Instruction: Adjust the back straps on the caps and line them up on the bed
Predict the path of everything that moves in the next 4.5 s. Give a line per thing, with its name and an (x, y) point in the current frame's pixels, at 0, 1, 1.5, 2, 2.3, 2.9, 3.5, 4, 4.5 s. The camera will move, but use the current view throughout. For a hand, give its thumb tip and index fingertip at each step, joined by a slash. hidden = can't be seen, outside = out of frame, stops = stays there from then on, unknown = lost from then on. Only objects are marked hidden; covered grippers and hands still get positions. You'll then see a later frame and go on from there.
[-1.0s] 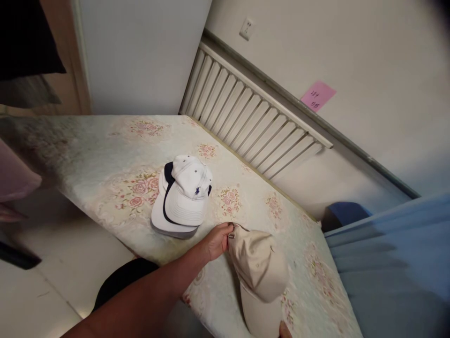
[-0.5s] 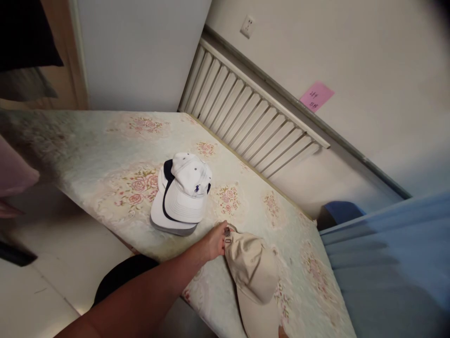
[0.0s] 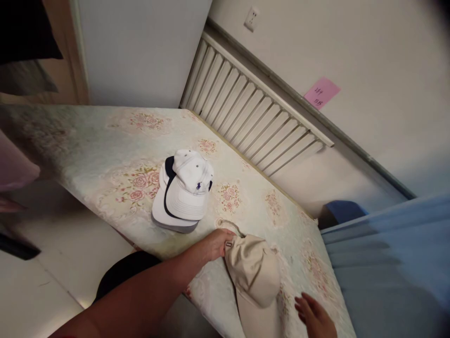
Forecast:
beige baseball cap: (254, 278) (250, 280) (256, 285) (259, 285) (252, 266) (249, 262) stops
right hand: (298, 293)/(298, 293) (249, 235)/(248, 237) (286, 304)/(287, 301) (279, 326)/(270, 308) (264, 313)/(265, 293) (255, 301)/(253, 289) (250, 300)/(244, 288) (246, 301)/(241, 284) (248, 306)/(245, 287)

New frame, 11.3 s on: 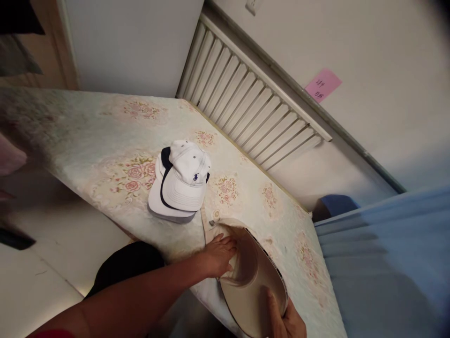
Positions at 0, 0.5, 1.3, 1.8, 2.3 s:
beige baseball cap: (250, 274) (254, 300) (253, 307) (254, 302) (253, 303)
left hand: (234, 271)/(239, 252) (232, 294)/(240, 270) (241, 281)/(238, 251) (239, 280)/(238, 252) (233, 294)/(240, 267)
right hand: (270, 289)/(270, 284) (286, 325)/(279, 305) outside/(277, 311) (289, 327)/(275, 305) (287, 326)/(274, 303)

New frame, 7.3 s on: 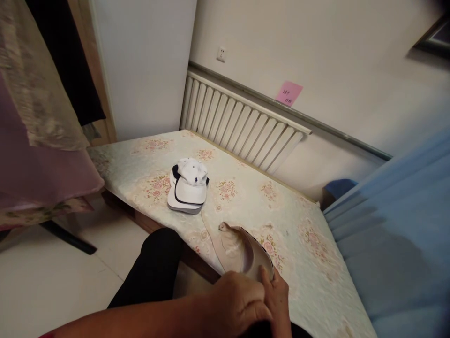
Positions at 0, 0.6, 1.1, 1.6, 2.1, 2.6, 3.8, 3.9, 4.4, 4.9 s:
beige baseball cap: hidden (244, 262) (246, 262) (252, 257) (254, 249) (256, 246) (261, 247) (260, 248) (262, 248) (267, 246)
left hand: (267, 324)/(265, 327) (214, 255)/(216, 255) (220, 240)/(218, 241) (220, 235)/(220, 235) (219, 236)/(219, 235) (220, 242)/(221, 239) (230, 259)/(235, 259) (230, 259)/(235, 259) (236, 266)/(240, 264) (254, 249)/(258, 250)

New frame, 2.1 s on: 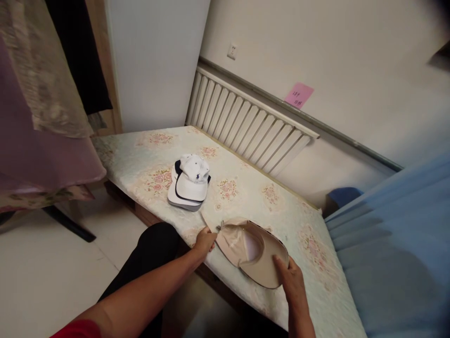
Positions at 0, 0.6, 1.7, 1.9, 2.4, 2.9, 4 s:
beige baseball cap: (252, 252) (253, 248) (259, 249) (258, 251) (260, 251) (265, 249) (252, 240)
left hand: (217, 235)/(216, 234) (217, 241)/(218, 238) (226, 259)/(232, 260) (226, 260)/(231, 260) (231, 266)/(236, 266) (252, 251)/(256, 253) (238, 226)/(235, 229)
right hand: (277, 254)/(275, 254) (280, 253)/(291, 245) (231, 260)/(224, 254) (230, 268)/(225, 251) (230, 265)/(229, 253) (236, 272)/(229, 269) (259, 279)/(252, 268)

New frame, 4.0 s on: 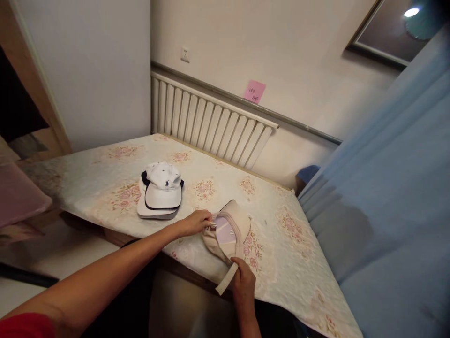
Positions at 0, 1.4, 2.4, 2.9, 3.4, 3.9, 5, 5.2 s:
beige baseball cap: (228, 233) (217, 243) stops
left hand: (212, 223)/(209, 227) (219, 240)/(220, 239) (217, 248)/(222, 242) (217, 247)/(218, 240) (217, 249)/(219, 242) stops
right hand: (239, 267)/(232, 259) (224, 243)/(227, 245) (232, 243)/(233, 244) (232, 244)/(233, 247) (228, 247)/(228, 250) (224, 248)/(224, 250) (220, 248)/(220, 249) (220, 247)/(219, 249)

